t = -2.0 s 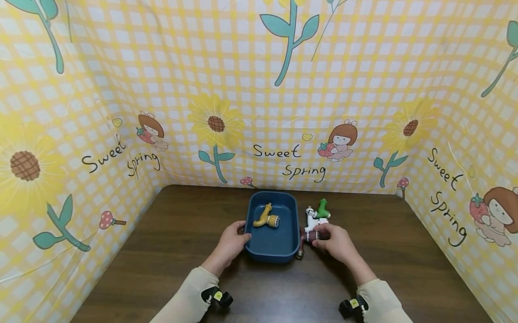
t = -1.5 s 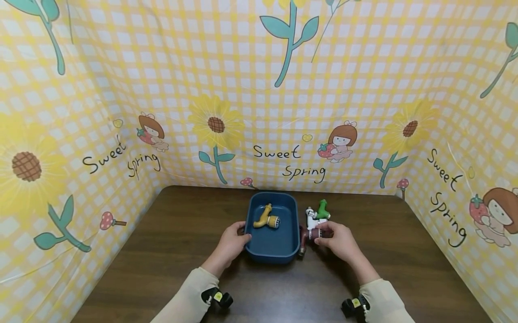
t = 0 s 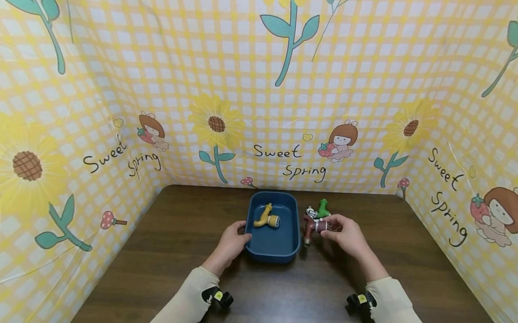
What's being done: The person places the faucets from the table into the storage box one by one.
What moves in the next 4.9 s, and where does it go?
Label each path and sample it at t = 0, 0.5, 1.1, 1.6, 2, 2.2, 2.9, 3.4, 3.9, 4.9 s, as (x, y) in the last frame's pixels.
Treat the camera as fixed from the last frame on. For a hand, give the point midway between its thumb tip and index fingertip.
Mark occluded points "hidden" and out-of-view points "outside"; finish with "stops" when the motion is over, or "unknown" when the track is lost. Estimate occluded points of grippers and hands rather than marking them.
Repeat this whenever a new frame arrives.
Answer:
dark red faucet: (314, 227) (315, 225) (314, 223) (313, 220) (308, 219) (306, 218) (296, 217) (289, 216) (285, 216) (275, 218)
right hand: (313, 226) (314, 224) (314, 222) (312, 220) (306, 218) (304, 217) (294, 214) (288, 214) (284, 212) (273, 215)

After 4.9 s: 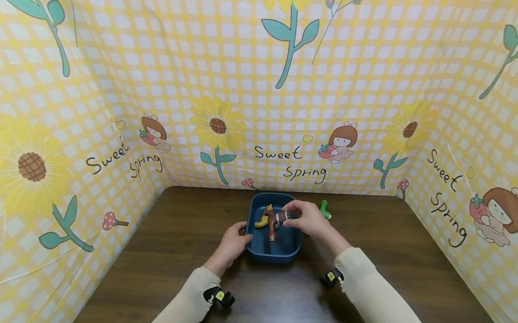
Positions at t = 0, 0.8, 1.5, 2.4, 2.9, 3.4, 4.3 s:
dark red faucet: (276, 219) (270, 222) (267, 227) (266, 231) (264, 234) stops
right hand: (274, 215) (267, 218) (264, 223) (261, 227) stops

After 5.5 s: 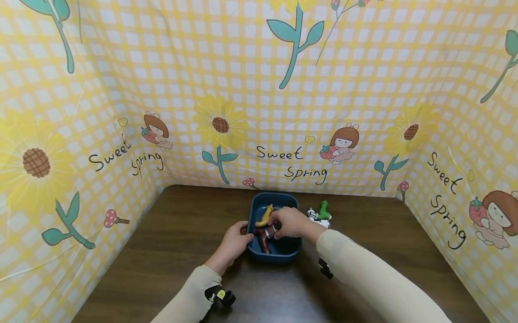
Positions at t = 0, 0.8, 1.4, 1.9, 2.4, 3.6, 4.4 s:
right hand: (263, 230) (267, 227) (269, 224) (271, 221) (272, 220) (284, 214) (292, 214)

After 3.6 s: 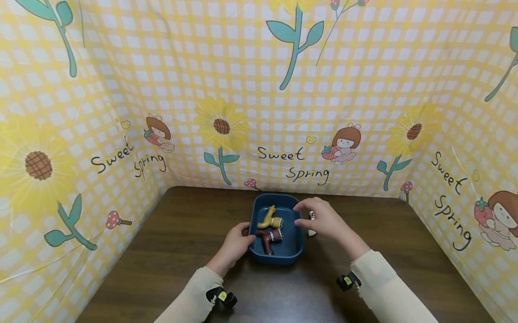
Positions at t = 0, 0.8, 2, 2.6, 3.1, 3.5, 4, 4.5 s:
right hand: (285, 215) (294, 216) (305, 221) (313, 221) (319, 218) (322, 216) stops

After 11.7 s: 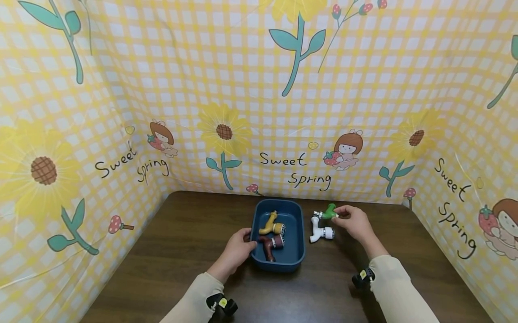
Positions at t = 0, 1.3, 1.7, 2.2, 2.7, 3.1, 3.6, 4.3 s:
green faucet: (329, 213) (322, 208) (317, 207) (311, 203) (305, 202) (301, 201) (296, 200) (290, 201)
right hand: (324, 214) (317, 208) (312, 206) (306, 204) (299, 203) (296, 202) (292, 201) (285, 201)

